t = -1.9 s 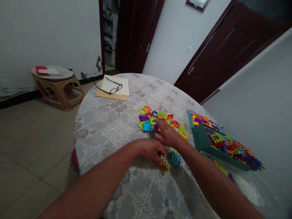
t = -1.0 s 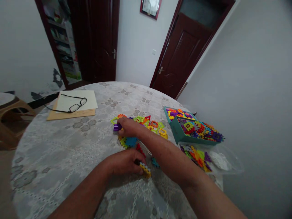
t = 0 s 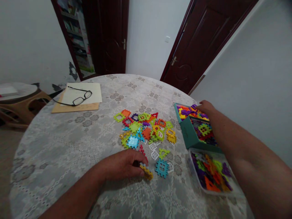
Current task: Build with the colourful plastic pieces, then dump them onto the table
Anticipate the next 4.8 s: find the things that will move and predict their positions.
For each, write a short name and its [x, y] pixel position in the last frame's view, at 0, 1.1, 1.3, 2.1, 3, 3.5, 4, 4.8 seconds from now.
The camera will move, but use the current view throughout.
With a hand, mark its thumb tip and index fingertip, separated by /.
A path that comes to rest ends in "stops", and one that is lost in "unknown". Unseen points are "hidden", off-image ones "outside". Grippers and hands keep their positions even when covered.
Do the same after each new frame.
stack of yellow and green plastic pieces: [146, 172] [150, 159] [149, 158] [149, 152] [148, 152] [199, 122] [207, 128] hidden
left hand: [142, 177]/[147, 172] [148, 162]/[149, 157] [149, 161]/[147, 157] [144, 156]/[149, 145] [148, 158]/[148, 154] [147, 151]/[147, 145] [143, 143]/[143, 140] [137, 138]/[139, 138]
right hand: [194, 108]/[199, 106] [166, 141]/[164, 137] [162, 145]/[161, 137] [156, 156]/[148, 148] [149, 158]/[146, 150] [198, 125]/[198, 119] [209, 129]/[208, 124] [164, 154]/[162, 150]

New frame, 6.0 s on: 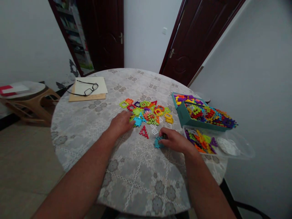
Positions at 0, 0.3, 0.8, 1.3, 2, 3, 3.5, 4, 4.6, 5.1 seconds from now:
stack of square pieces with blue lattice top: [158, 142] [156, 137] [149, 130] [153, 132] [153, 129] [158, 131] [158, 130] [159, 126] [154, 125] [166, 125]
light blue square piece: [138, 121] [139, 121] [148, 128] hidden hidden hidden hidden hidden hidden hidden
left hand: [134, 122]/[134, 118] [137, 126]/[136, 120] [144, 132]/[145, 129] [147, 137]/[155, 126] [149, 132]/[157, 120] [149, 119]/[152, 112] [152, 118]/[149, 115] [151, 122]/[147, 121] [158, 132]/[155, 123] [157, 131]/[155, 119]
right hand: [161, 141]/[160, 139] [159, 136]/[159, 134] [153, 133]/[153, 132] [156, 132]/[154, 129] [155, 129]/[154, 126] [159, 132]/[159, 130] [160, 132]/[158, 128] [161, 127]/[161, 125] [156, 128]/[155, 122] [168, 128]/[166, 118]

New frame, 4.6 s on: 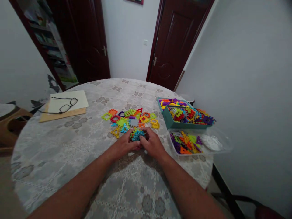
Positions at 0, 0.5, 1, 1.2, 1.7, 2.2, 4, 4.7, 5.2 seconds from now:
stack of square pieces with blue lattice top: [138, 134] [147, 133] [197, 114] [196, 116] [195, 116] [194, 116] [197, 121] stops
stack of square pieces with red top: hidden hidden hidden hidden hidden hidden hidden [124, 128] [133, 133]
left hand: [141, 142]/[139, 132] [141, 141]/[139, 128] [140, 141]/[139, 129] [140, 141]/[139, 130] [141, 143]/[140, 131] [141, 144]/[141, 132] [120, 116]/[119, 113] [124, 122]/[124, 118] [133, 128]/[131, 125]
right hand: [141, 138]/[140, 131] [150, 136]/[148, 126] [199, 115]/[195, 109] [199, 119]/[194, 112] [199, 119]/[193, 112] [200, 118]/[196, 115] [134, 156]/[131, 145] [134, 152]/[132, 143] [142, 140]/[142, 134]

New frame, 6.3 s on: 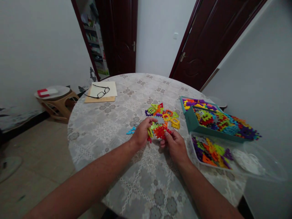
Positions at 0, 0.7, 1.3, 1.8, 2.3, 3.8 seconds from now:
stack of square pieces with red top: [160, 131] [162, 132] [161, 133] [163, 132] [160, 134] [211, 112]
left hand: [154, 123]/[157, 122] [160, 129]/[161, 128] [157, 136]/[163, 131] [150, 129]/[149, 122] [155, 127]/[156, 126] [160, 132]/[161, 130]
right hand: [165, 131]/[165, 135] [166, 131]/[165, 133] [162, 137]/[162, 136] [165, 134]/[166, 134] [165, 135]/[163, 132] [212, 114]/[213, 109]

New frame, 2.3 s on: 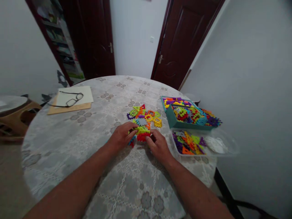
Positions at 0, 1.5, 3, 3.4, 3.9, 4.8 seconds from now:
stack of square pieces with red top: [144, 136] [185, 109] hidden hidden hidden hidden
blue triangle piece: [132, 141] [132, 141] [132, 141] [132, 141] [129, 139] [151, 127]
left hand: [137, 130]/[139, 129] [143, 135]/[144, 133] [134, 127]/[135, 127] [117, 118]/[120, 116] [117, 121]/[121, 119] [120, 135]/[117, 126]
right hand: [148, 137]/[146, 134] [186, 111]/[186, 106] [196, 107]/[192, 106] [192, 106]/[190, 103] [133, 144]/[131, 137] [156, 125]/[154, 124]

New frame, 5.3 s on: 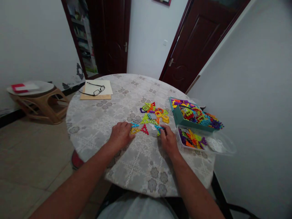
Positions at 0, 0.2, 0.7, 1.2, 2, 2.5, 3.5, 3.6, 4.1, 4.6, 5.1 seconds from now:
blue triangle piece: [158, 128] [150, 133] [144, 138] [142, 140] stops
yellow triangle piece: [135, 131] [135, 132] [137, 133] [142, 137] stops
red triangle piece: [145, 130] [145, 130] [145, 130] [145, 130] [145, 131] [143, 134] stops
lime green triangle piece: [161, 132] [161, 132] [161, 132] [161, 132] [161, 132] [161, 132] [161, 132] [161, 132] [160, 132] [155, 131] [143, 135]
left hand: [133, 135]/[133, 128] [131, 134]/[132, 128] [131, 136]/[133, 132] [138, 139]/[139, 140] [137, 141]/[139, 139] [137, 141]/[139, 139] [137, 140]/[139, 136] [137, 139]/[139, 135] [139, 139]/[140, 138] [139, 141]/[141, 138] [137, 140]/[140, 136]
right hand: [161, 130]/[160, 126] [154, 135]/[152, 131] [150, 139]/[146, 136] [147, 140]/[144, 138] [147, 134]/[146, 134] [149, 139]/[145, 137] [147, 139]/[144, 136] [146, 140]/[141, 137] [164, 134]/[162, 132] [160, 134]/[158, 133] [148, 139]/[145, 137]

